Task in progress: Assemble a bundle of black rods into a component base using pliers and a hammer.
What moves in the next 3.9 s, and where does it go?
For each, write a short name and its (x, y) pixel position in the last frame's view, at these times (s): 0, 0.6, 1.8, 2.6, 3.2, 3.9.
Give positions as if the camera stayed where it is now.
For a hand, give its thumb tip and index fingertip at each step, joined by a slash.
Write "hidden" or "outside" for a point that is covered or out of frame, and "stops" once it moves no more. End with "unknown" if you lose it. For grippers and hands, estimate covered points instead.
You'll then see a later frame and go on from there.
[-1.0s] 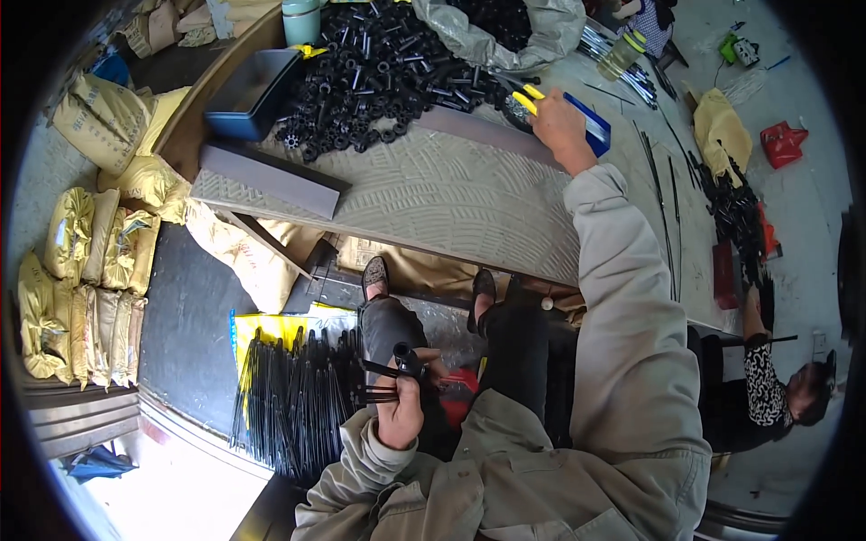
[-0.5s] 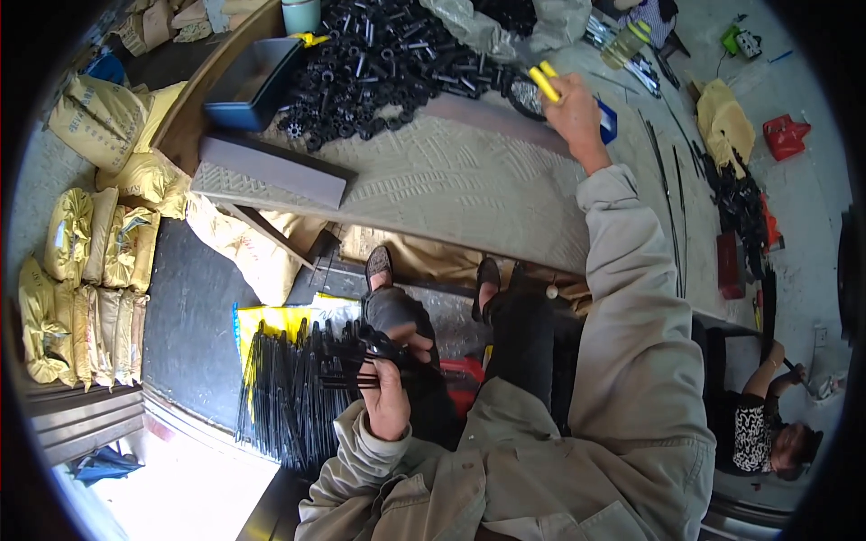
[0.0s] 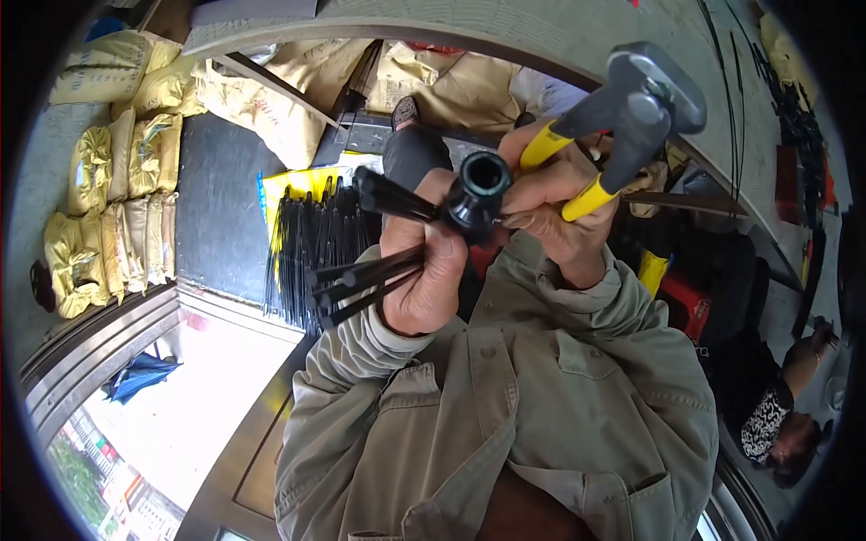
yellow-handled pliers: (612, 128) (663, 211) (522, 220) (500, 224) (536, 235) (621, 37)
bundle of black rods with plastic hub: (426, 227) (450, 274) (388, 235) (365, 244) (373, 240) (367, 163)
left hand: (441, 228)/(487, 195) (480, 303)/(501, 224) (410, 243)/(456, 190) (386, 260)/(449, 196) (400, 256)/(456, 213) (213, 169)/(257, 131)
right hand: (507, 227)/(505, 194) (528, 267)/(532, 249) (575, 208)/(569, 187) (554, 231)/(544, 210) (575, 264)/(561, 250) (518, 252)/(492, 182)

